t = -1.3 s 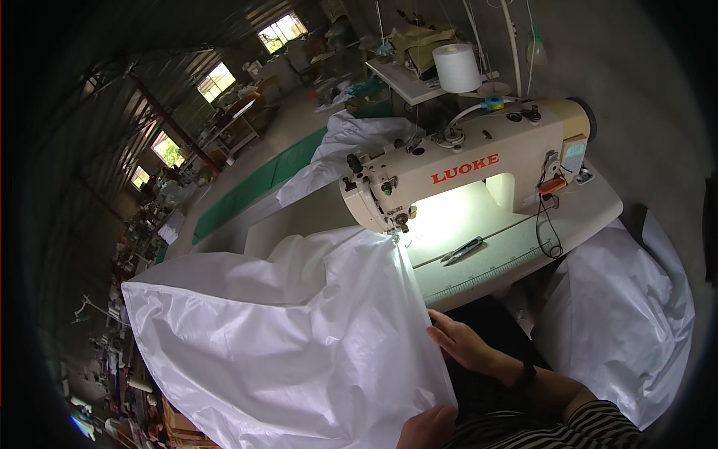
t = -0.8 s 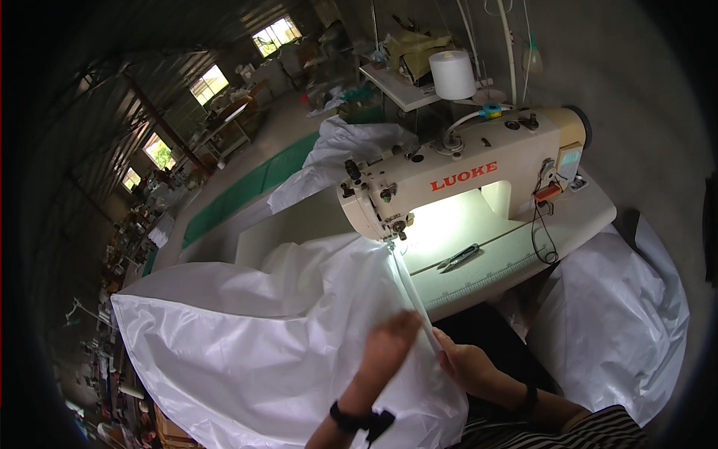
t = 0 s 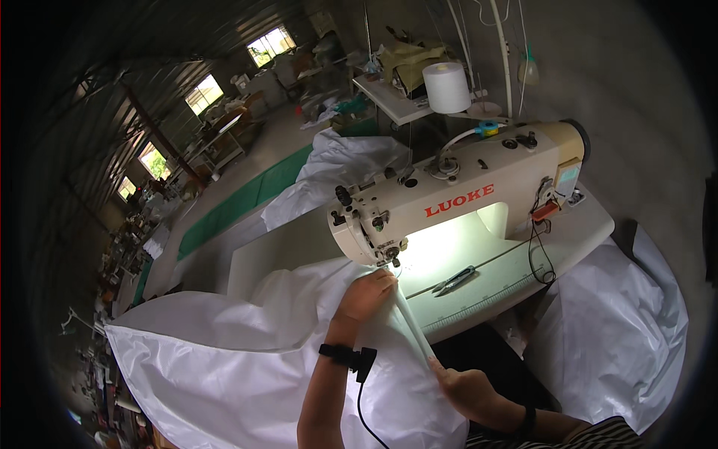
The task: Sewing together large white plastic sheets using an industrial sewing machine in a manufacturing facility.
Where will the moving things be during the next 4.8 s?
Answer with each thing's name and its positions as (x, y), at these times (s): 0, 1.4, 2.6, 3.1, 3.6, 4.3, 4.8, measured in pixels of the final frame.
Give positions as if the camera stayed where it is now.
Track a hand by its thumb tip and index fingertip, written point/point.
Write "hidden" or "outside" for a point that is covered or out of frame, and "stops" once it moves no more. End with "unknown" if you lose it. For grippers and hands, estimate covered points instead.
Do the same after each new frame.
large white plastic sheet: (286, 361) (275, 326) (306, 345) (306, 348) (308, 354) (310, 364) (308, 362)
left hand: (392, 288)/(394, 283) (332, 285)/(319, 267) (308, 394)/(299, 377) (361, 437)/(357, 435) outside/(423, 444) outside outside
right hand: (449, 382)/(435, 360) (400, 312)/(395, 296) (471, 384)/(467, 366) (426, 412)/(413, 409) outside (447, 433)/(462, 436) outside

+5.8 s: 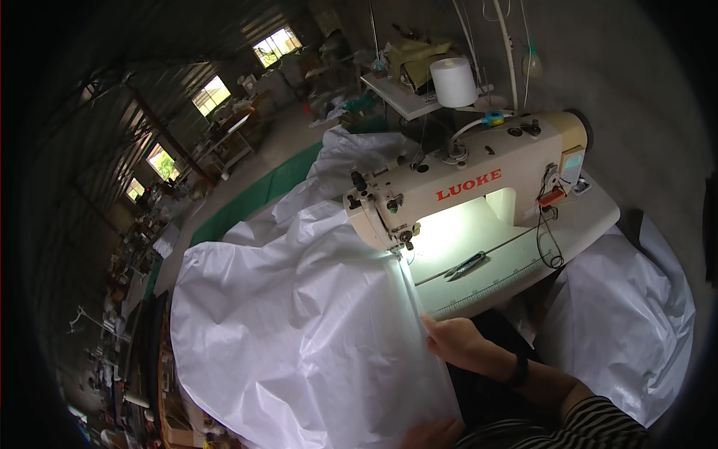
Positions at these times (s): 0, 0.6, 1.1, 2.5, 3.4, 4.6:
large white plastic sheet: (312, 335) (295, 323) (303, 328) (304, 335) (301, 335) (307, 336)
left hand: (454, 432)/(450, 433) (417, 347)/(416, 349) (405, 359)/(391, 340) (396, 381)/(393, 376) (401, 380)/(399, 376) (432, 387)/(431, 382)
right hand: (431, 337)/(428, 310) (416, 308)/(415, 293) (431, 341)/(438, 334) (397, 407)/(394, 407) (422, 423)/(418, 426) (445, 431)/(442, 423)

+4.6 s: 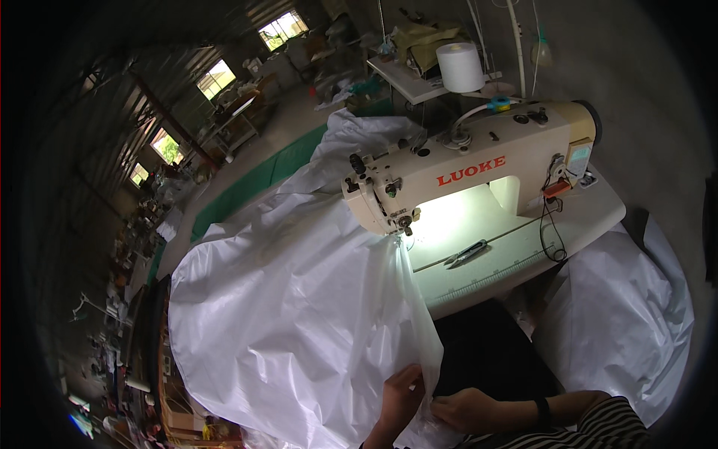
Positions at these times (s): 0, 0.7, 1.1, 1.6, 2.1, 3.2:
large white plastic sheet: (303, 320) (300, 316) (295, 308) (301, 316) (294, 307) (291, 316)
left hand: (427, 377)/(426, 371) (441, 377)/(444, 368) (432, 360)/(431, 354) (440, 392)/(446, 383) (395, 355)/(387, 352) (396, 304)/(376, 282)
right hand: (437, 422)/(435, 414) (430, 306)/(420, 304) (420, 303)/(416, 284) (442, 335)/(435, 314) (412, 293)/(408, 274) (407, 274)/(405, 255)

